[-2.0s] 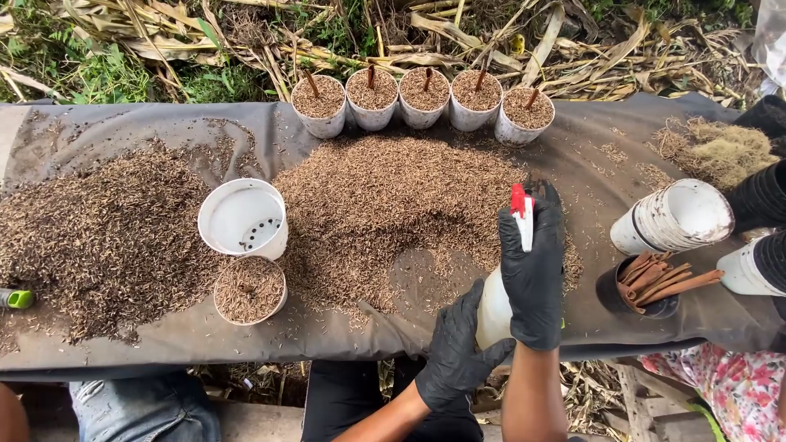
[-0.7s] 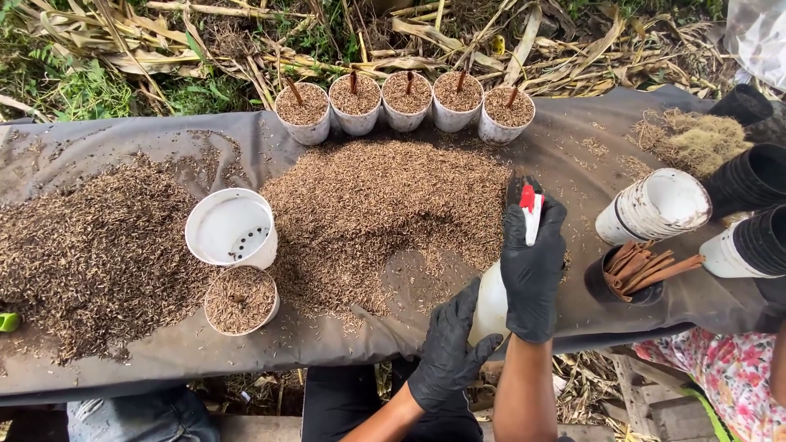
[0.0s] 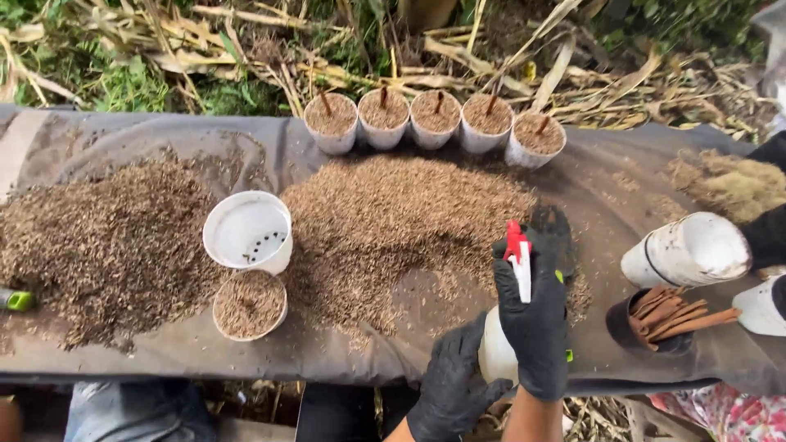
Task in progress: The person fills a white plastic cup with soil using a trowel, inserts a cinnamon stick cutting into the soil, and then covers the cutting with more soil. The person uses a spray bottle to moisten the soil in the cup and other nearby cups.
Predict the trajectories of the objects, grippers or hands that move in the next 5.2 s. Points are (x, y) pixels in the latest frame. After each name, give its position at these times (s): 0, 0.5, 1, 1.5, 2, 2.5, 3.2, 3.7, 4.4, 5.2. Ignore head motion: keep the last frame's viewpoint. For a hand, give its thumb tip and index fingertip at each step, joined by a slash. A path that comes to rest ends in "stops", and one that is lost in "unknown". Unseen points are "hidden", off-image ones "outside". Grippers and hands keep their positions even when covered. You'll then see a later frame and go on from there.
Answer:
white spray bottle with red nozzle: (500, 331) (496, 325) (487, 326) (488, 326) (494, 335) (487, 341) (466, 333) (457, 313) (484, 331) (502, 331)
left hand: (513, 380)/(482, 315) (506, 372)/(477, 315) (502, 371)/(473, 311) (500, 373)/(475, 314) (518, 384)/(490, 312) (509, 378)/(477, 311) (496, 362)/(469, 294) (480, 341)/(466, 278) (498, 374)/(483, 293) (496, 375)/(484, 307)
right hand: (500, 263)/(517, 236) (485, 255)/(502, 224) (460, 256)/(479, 225) (480, 251)/(494, 226) (480, 272)/(490, 241) (461, 275)/(468, 241) (427, 269)/(436, 236) (430, 241)/(438, 205) (475, 251)/(490, 217) (547, 252)/(568, 225)

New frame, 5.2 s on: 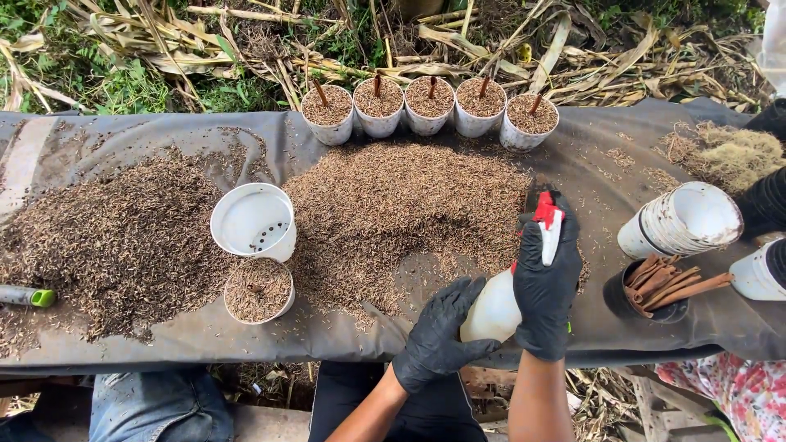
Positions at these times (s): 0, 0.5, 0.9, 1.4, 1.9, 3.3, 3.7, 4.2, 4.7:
white spray bottle with red nozzle: (497, 302) (496, 302) (493, 304) (485, 305) (481, 307) (485, 299) (506, 305) (492, 313) (474, 312)
left hand: (495, 345)/(481, 282) (491, 346)/(478, 284) (486, 348)/(476, 289) (486, 345)/(469, 280) (493, 341)/(473, 274) (498, 345)/(478, 276) (511, 355)/(490, 286) (497, 350)/(479, 277) (494, 349)/(461, 283)
right hand: (536, 222)/(556, 196) (538, 223)/(567, 201) (531, 225)/(564, 199) (474, 237)/(482, 196) (467, 252)/(466, 203) (515, 225)/(533, 192) (566, 236)/(597, 213) (532, 292)/(548, 214) (519, 299)/(538, 221)

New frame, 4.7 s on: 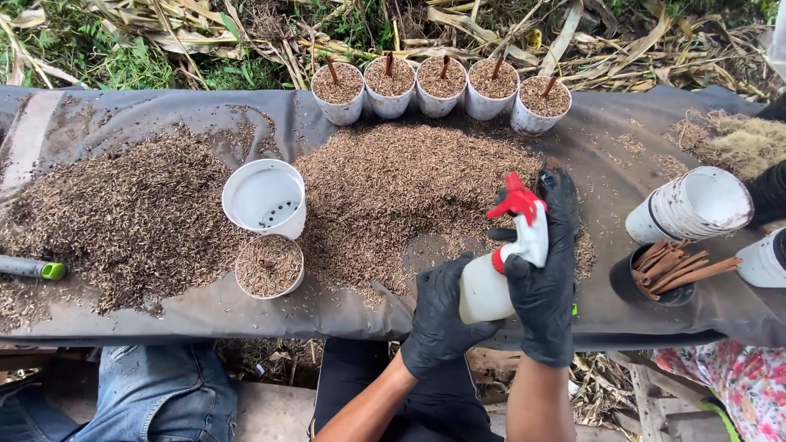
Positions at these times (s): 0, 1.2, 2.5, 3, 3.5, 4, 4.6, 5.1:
white spray bottle with red nozzle: (489, 285) (149, 301) (128, 291) stops
white cup with soil and a cutting: (269, 266) (269, 266) (269, 266) (284, 279) (352, 198) (354, 42) (358, 46) (360, 46)
left hand: (504, 325)/(472, 260) (207, 301)/(131, 300) (298, 301)/(215, 267) (315, 290)/(240, 262) (379, 226)/(312, 167) (375, 42)/(335, 17) (378, 58)/(331, 23) (383, 56)/(330, 18)
right hand: (538, 269)/(555, 195) (577, 288)/(580, 276) (493, 280)/(496, 277) (494, 278)/(499, 266) (484, 278)/(497, 257) (468, 274)/(482, 257) (477, 271)/(483, 259) (478, 271)/(483, 260)

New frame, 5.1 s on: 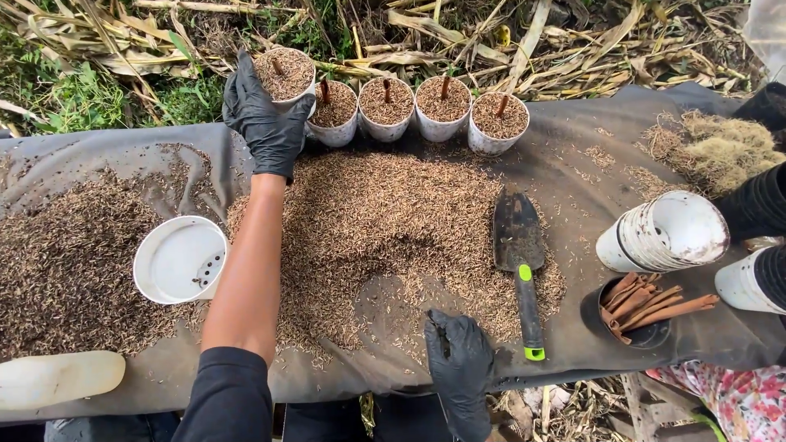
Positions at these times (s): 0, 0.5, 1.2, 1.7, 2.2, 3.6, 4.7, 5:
white plastic cup with drainage holes: (688, 228) (688, 228) (688, 228) (678, 214) (696, 206) (248, 365) (167, 386) (173, 379)
black trowel with green accents: (522, 258) (522, 258) (522, 258) (522, 258) (522, 258) (522, 261) (396, 395) (386, 418)
left hand: (314, 88)/(242, 53) (320, 85)/(240, 50) (251, 244)/(225, 194) (295, 375)/(291, 349) (267, 378)/(265, 353) (278, 389)/(197, 357) (203, 395)/(112, 384) (208, 392)/(117, 379)
right hand: (431, 323)/(437, 310) (431, 324)/(436, 311) (436, 330)/(441, 326) (635, 239)/(703, 182) (660, 231)/(706, 178) (488, 322)/(532, 296) outside/(430, 409) outside

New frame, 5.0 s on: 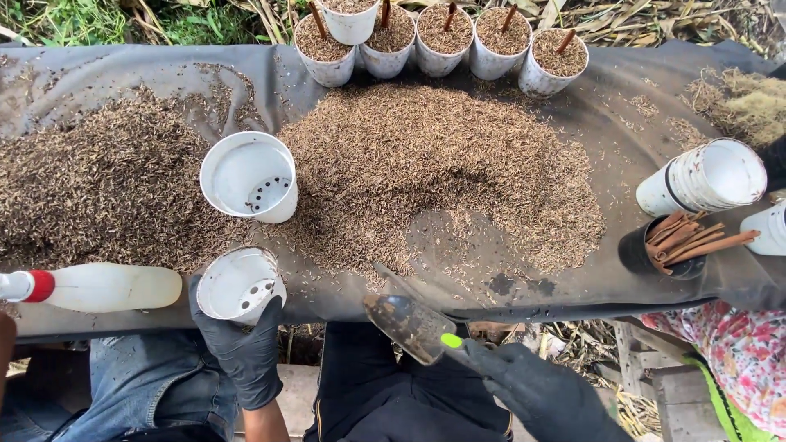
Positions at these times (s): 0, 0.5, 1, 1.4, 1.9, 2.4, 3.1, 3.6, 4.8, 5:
white plastic cup with drainage holes: (241, 286) (239, 294) (259, 285) (266, 284) (284, 274) (307, 263) (331, 264) (350, 276) (399, 227) (385, 210)
black trowel with green accents: (430, 336) (359, 269) (442, 202) (484, 298) (451, 298) (387, 248) (414, 222) (410, 212) (425, 189) (494, 173)
left hand: (279, 297)/(192, 280) (272, 306)/(191, 291) (288, 301)/(214, 276) (293, 303)/(224, 276) (309, 296)/(241, 262) (326, 287)/(264, 249) (347, 294)/(287, 248) (358, 298)/(306, 250) (409, 244)/(347, 182) (406, 230)/(328, 169)
right hand: (492, 386)/(474, 355) (408, 310)/(389, 274) (497, 251)/(488, 223) (549, 339)/(532, 306) (505, 343)/(487, 316) (431, 290)/(420, 263) (456, 258)/(443, 230) (457, 244)/(455, 211) (500, 184)/(458, 155) (612, 167)/(576, 150)

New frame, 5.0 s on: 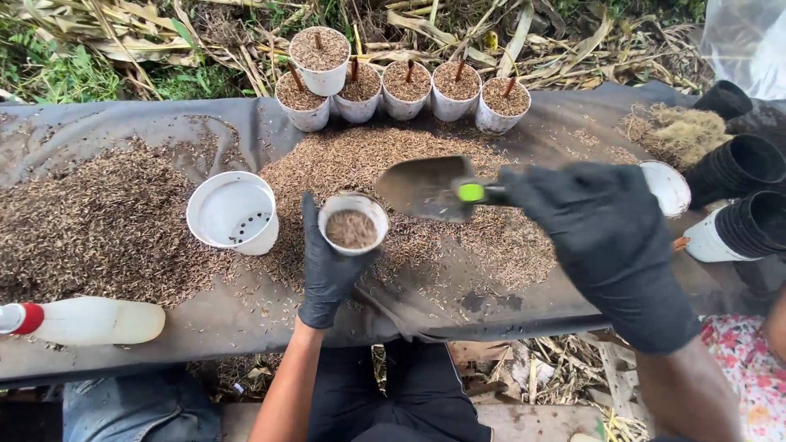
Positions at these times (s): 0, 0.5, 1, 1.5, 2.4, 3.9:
white plastic cup with drainage holes: (352, 226) (375, 222) (326, 227) (347, 221) (338, 225) (340, 234)
black trowel with green accents: (447, 190) (476, 284) (411, 235) (466, 215) (503, 247) (485, 214)
left hand: (379, 249)/(305, 198) (398, 247)/(330, 192) (349, 245)/(274, 206) (368, 244)/(305, 199) (361, 251)/(298, 198) (360, 258)/(297, 213)
right hand: (534, 176)/(501, 164) (534, 313)/(533, 285) (452, 265)/(448, 249) (525, 244)/(519, 217) (567, 275)/(558, 253) (527, 250)/(530, 232)

